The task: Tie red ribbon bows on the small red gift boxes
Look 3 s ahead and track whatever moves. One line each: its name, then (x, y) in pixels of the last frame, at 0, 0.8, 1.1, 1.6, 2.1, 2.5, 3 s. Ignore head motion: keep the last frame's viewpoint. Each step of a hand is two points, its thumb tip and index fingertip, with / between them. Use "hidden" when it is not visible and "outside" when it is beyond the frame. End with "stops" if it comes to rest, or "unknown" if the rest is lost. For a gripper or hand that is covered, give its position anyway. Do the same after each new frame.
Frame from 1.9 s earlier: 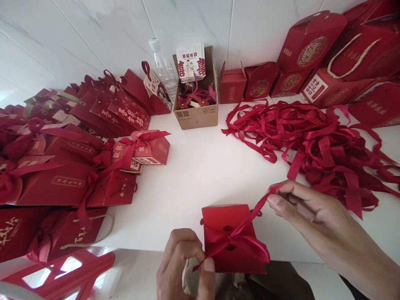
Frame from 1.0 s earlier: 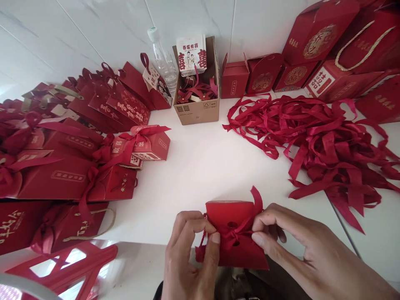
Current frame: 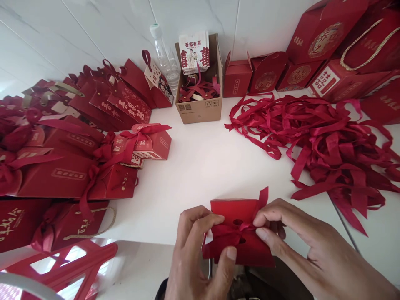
left hand: (224, 238)/(223, 223) (222, 230)/(228, 231) (225, 232)/(231, 238) (213, 224)/(222, 232) (214, 224)/(219, 236) (218, 243)/(219, 247) (216, 253)/(227, 270)
right hand: (259, 227)/(258, 226) (259, 217)/(256, 217) (253, 229)/(247, 220) (266, 226)/(267, 219) (268, 232)/(269, 233) (268, 222)/(269, 224) (265, 208)/(263, 215)

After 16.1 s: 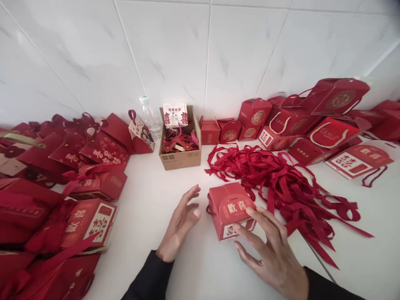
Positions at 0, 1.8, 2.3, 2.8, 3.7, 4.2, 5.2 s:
red gift box with white label and printed flaps: (231, 210) (221, 232) (221, 232) (221, 232) (221, 232) (224, 233) (221, 237)
red satin ribbon: hidden hidden hidden (280, 249) (267, 236) (270, 249) (257, 266)

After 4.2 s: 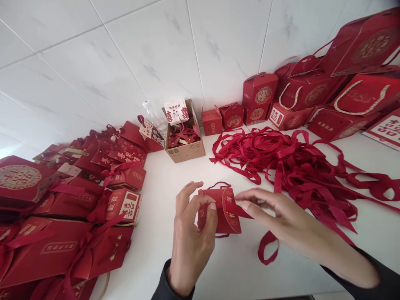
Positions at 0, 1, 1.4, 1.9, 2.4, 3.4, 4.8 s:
red gift box with white label and printed flaps: (219, 212) (215, 215) (215, 217) (220, 216) (231, 230) stops
red satin ribbon: (256, 223) (243, 236) (242, 238) (196, 213) (223, 212) (219, 211) (232, 205)
left hand: (208, 203)/(215, 207) (199, 213)/(194, 200) (201, 216)/(200, 203) (165, 213)/(166, 219) (160, 229)/(161, 237) (199, 208)/(197, 207) (222, 204)/(236, 215)
right hand: (239, 199)/(240, 208) (207, 205)/(209, 212) (207, 206)/(207, 214) (222, 216)/(218, 190) (257, 218)/(265, 230) (245, 197)/(250, 212) (240, 203)/(244, 211)

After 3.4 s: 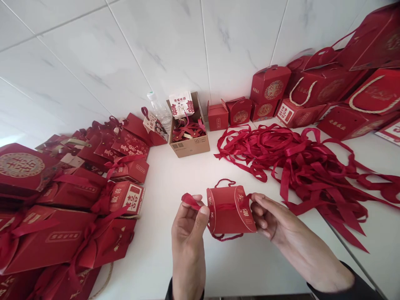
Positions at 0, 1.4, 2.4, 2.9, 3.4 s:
red satin ribbon: (226, 207) (241, 201) (232, 207) (229, 205) (233, 208)
left hand: (206, 203)/(203, 202) (231, 200)/(244, 211) (232, 214)/(243, 215) (228, 209)/(235, 207) (234, 214)/(241, 209)
right hand: (253, 193)/(257, 209) (250, 199)/(252, 207) (246, 201)/(238, 205) (237, 205)/(235, 211) (240, 203)/(240, 204)

